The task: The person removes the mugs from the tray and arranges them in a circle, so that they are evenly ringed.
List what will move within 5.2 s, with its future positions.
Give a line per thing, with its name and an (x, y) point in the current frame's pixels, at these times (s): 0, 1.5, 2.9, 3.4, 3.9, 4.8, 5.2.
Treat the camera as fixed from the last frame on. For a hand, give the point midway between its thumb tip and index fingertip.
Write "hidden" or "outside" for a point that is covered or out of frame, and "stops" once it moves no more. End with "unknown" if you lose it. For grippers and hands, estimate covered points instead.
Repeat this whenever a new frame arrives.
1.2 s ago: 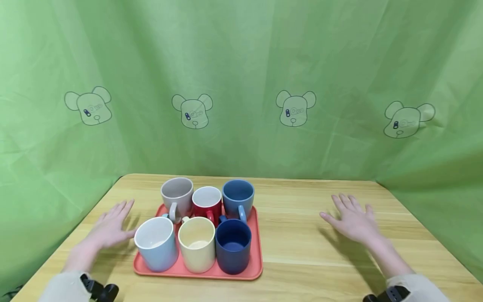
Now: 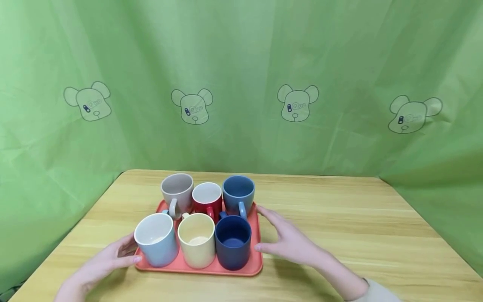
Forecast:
dark navy mug: (233, 242) (239, 242) (327, 204) stops
right hand: (266, 222) (248, 229) (335, 191) (333, 189) (336, 187) (278, 188) (235, 209)

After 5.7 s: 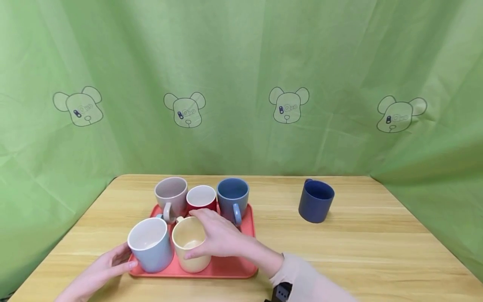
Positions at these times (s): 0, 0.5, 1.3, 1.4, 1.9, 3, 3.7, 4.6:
cream mug: (191, 243) (190, 245) (205, 245) (210, 246) (255, 246) (293, 222) (293, 217) (296, 213)
right hand: (199, 231) (197, 236) (212, 233) (218, 233) (263, 233) (302, 210) (305, 206) (314, 196)

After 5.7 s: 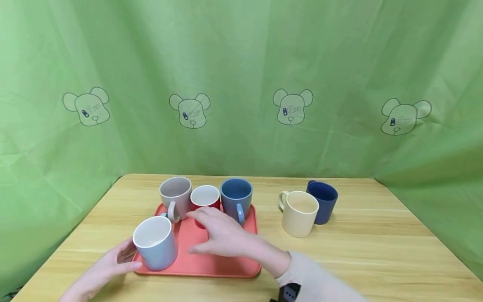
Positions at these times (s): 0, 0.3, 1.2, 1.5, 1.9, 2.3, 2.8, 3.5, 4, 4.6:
light blue mug with white interior: (155, 242) (155, 242) (154, 243) (154, 243) (153, 243) (157, 243) (163, 244) (194, 254) (235, 257) (281, 260)
right hand: (200, 229) (171, 233) (163, 235) (162, 236) (163, 236) (167, 236) (175, 233) (207, 242) (247, 245) (295, 246)

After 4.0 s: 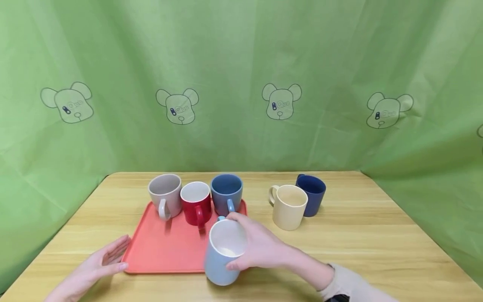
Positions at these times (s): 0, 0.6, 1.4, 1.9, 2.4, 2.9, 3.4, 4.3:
light blue mug with white interior: (226, 252) (271, 252) (330, 238) (338, 222) (337, 215) stops
right hand: (238, 239) (285, 238) (345, 225) (350, 210) (349, 205) (347, 202) (351, 193) (309, 178)

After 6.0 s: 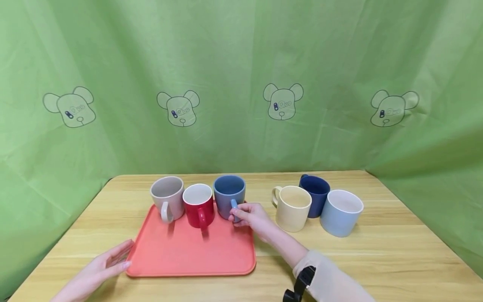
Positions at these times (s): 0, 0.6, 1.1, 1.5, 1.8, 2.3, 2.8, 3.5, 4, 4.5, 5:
slate blue mug: (229, 197) (233, 204) (260, 220) (286, 229) (294, 233) stops
right hand: (243, 211) (252, 220) (283, 243) (307, 255) (314, 259) (314, 260) (328, 247) (289, 192) (238, 185) (219, 208) (212, 217)

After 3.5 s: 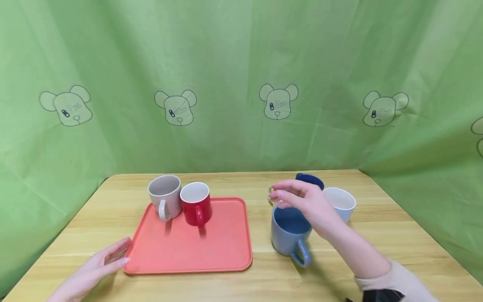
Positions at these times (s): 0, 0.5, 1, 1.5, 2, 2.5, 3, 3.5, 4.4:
red mug with white interior: (195, 204) (195, 204) (195, 204) (196, 204) (197, 205) (204, 201) (233, 195) (285, 179) (353, 207)
right hand: (285, 189) (235, 182) (216, 205) (209, 215) (211, 213) (222, 212) (258, 209) (316, 200) (386, 231)

